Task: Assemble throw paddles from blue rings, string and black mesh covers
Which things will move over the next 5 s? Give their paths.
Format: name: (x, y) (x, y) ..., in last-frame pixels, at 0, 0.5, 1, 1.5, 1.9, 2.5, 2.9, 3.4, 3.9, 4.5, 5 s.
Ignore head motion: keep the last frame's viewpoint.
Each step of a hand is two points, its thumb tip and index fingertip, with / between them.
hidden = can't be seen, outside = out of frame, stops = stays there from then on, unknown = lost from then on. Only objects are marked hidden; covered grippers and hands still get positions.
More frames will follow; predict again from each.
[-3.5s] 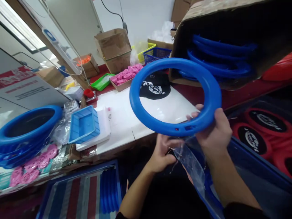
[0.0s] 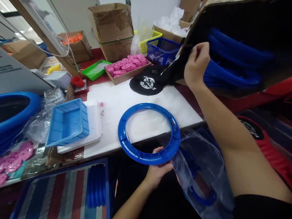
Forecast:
blue plastic ring: (149, 134) (150, 134) (153, 134) (140, 143) (134, 132) (127, 123) (128, 121) (128, 123) (130, 127) (139, 123) (138, 124)
thin string: hidden hidden hidden (157, 113) (162, 122) (167, 117) (163, 106) (184, 128) (162, 140) (170, 150) (159, 144)
black mesh cover with white logo: (173, 69) (177, 68) (158, 73) stops
left hand: (170, 166)/(161, 149) (154, 163)/(149, 152) (132, 153)/(137, 148) (127, 166)/(127, 155) (104, 170)/(98, 162) (126, 154)/(134, 144) (160, 126)/(158, 120) (158, 133)/(157, 132) (159, 140)/(158, 140) (157, 149)/(156, 150) (155, 144)/(156, 144)
right hand: (182, 52)/(181, 60) (193, 32)/(190, 42) (150, 114)/(148, 112) (160, 112)/(157, 111) (165, 130)/(161, 120) (176, 115)/(172, 116) (168, 102)/(164, 101) (217, 117)/(214, 118) (155, 148)/(154, 142) (173, 152)/(172, 154) (160, 144)/(161, 144)

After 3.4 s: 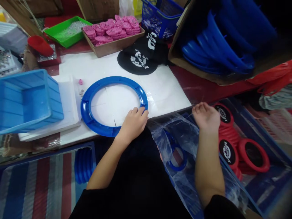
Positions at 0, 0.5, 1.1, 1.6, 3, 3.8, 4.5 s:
blue plastic ring: (115, 106) (117, 111) (127, 106) (126, 107) (126, 106) stops
thin string: (173, 112) (150, 124) (157, 134) (146, 128) (144, 123) (154, 121) (150, 131)
left hand: (146, 117)/(146, 116) (147, 124)/(146, 124) (144, 133)/(143, 134) (142, 128)/(143, 128) (141, 126)/(143, 128) (139, 126)/(141, 130) (136, 133)/(137, 136)
right hand: (206, 102)/(202, 103) (142, 131)/(141, 126) (160, 136)/(158, 138) (148, 128)/(148, 129) (147, 122)/(150, 126) (161, 121)/(163, 122) (167, 149)/(162, 135)

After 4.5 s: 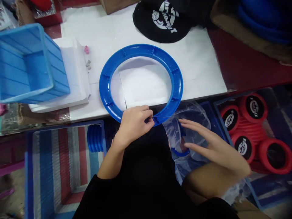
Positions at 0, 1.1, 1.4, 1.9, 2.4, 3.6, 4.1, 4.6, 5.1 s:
thin string: (165, 117) (156, 115) (161, 112) (163, 108) (161, 109) (166, 107) (164, 106) (169, 104) (162, 106)
left hand: (148, 117)/(149, 121) (150, 118)/(150, 119) (156, 113)/(156, 115) (154, 114)/(155, 117) (152, 114)/(152, 117) (156, 114)/(158, 115) (160, 111)/(158, 112) (158, 111)/(156, 114) (152, 113)/(151, 116)
right hand: (182, 138)/(179, 123) (161, 114)/(162, 120) (161, 114)/(162, 121) (168, 106)/(169, 109) (166, 108)/(167, 113) (170, 104)/(168, 100) (168, 108)/(165, 102) (175, 100)/(175, 99) (168, 105)/(165, 101)

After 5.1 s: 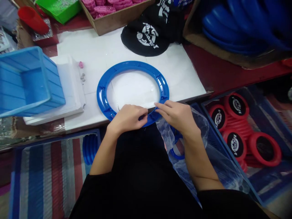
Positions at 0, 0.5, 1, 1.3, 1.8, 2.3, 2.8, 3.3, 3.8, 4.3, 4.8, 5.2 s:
thin string: (152, 110) (153, 109) (155, 110) (155, 110) (157, 109) (160, 112) (159, 111) (159, 113) (158, 112) (159, 111) (163, 108) (161, 109)
left hand: (144, 117)/(144, 120) (149, 114)/(148, 116) (149, 116)/(148, 120) (148, 116)/(148, 119) (152, 114)/(151, 113) (153, 117)/(152, 119) (154, 118)/(150, 120) (154, 116)/(154, 117) (152, 119)/(151, 121) (156, 116)/(154, 116) (156, 116)/(154, 119) (157, 114)/(155, 116)
right hand: (157, 109)/(154, 105) (157, 110)/(154, 112) (160, 107)/(161, 109) (160, 108)/(163, 112) (158, 109)/(163, 112) (165, 108)/(167, 112) (164, 108)/(166, 109) (161, 115)/(162, 119) (162, 109)/(165, 111) (161, 111)/(166, 115) (168, 105)/(168, 107) (164, 109)/(166, 111)

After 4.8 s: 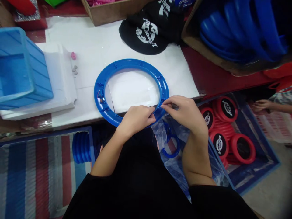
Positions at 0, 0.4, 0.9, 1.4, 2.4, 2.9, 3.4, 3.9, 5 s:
left hand: (151, 115)/(149, 118) (152, 114)/(150, 115) (153, 112)/(150, 114) (149, 117)/(148, 120) (153, 110)/(152, 112) (154, 112)/(152, 112) (146, 114)/(147, 116) (146, 114)/(146, 116) (141, 115)/(142, 118)
right hand: (163, 106)/(163, 108) (160, 109)/(161, 111) (163, 110)/(163, 114) (163, 105)/(163, 107) (162, 108)/(160, 104) (160, 108)/(159, 104) (161, 108)/(160, 104) (161, 110)/(159, 105) (162, 103)/(163, 106)

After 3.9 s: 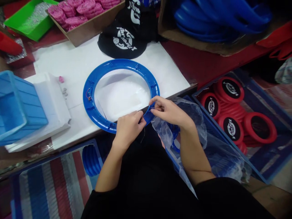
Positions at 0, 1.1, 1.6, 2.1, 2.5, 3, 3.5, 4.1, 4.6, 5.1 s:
thin string: (147, 112) (145, 111) (145, 110) (146, 109) (147, 109) (146, 111) (148, 108) (148, 105) stops
left hand: (140, 117)/(141, 120) (135, 119)/(136, 122) (136, 119)/(140, 117) (136, 120)/(143, 114) (137, 121)/(145, 113) (136, 122)/(144, 114) (146, 111)/(146, 112) (145, 109)/(146, 109) (145, 111)/(148, 107) (145, 112)/(148, 111)
right hand: (153, 111)/(150, 107) (152, 104)/(154, 106) (151, 104)/(154, 107) (151, 104)/(154, 107) (151, 106)/(152, 110) (148, 108)/(154, 112) (151, 108)/(153, 112) (151, 102)/(152, 107) (153, 103)/(151, 108) (153, 104)/(147, 109)

